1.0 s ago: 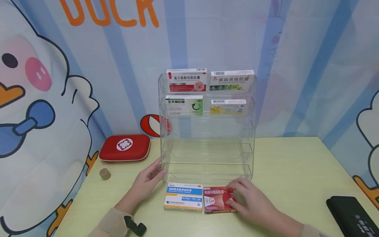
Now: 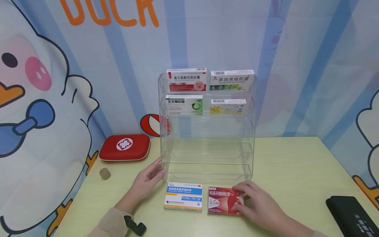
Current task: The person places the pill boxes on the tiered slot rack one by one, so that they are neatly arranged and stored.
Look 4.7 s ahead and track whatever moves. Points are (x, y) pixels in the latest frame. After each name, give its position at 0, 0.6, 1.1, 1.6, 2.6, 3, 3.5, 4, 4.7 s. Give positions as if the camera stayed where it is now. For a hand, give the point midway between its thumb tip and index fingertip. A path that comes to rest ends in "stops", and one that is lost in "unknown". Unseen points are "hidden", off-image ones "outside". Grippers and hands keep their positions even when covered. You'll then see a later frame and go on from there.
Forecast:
red pill box: (225, 201) (227, 183) (223, 158) (211, 140) (198, 123) (190, 126) (186, 128) stops
right hand: (228, 192) (235, 177) (233, 156) (223, 139) (207, 123) (199, 125) (196, 126) (194, 126) (200, 142)

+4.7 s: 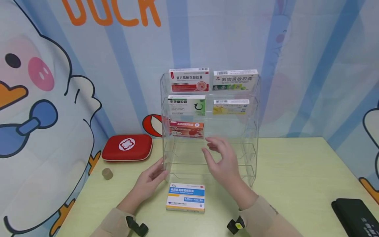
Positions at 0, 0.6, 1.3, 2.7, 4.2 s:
blue, white and orange pill box: (185, 197) (185, 197) (185, 197) (186, 199) (219, 154)
right hand: (203, 142) (201, 161) (200, 180) (195, 189) (229, 150)

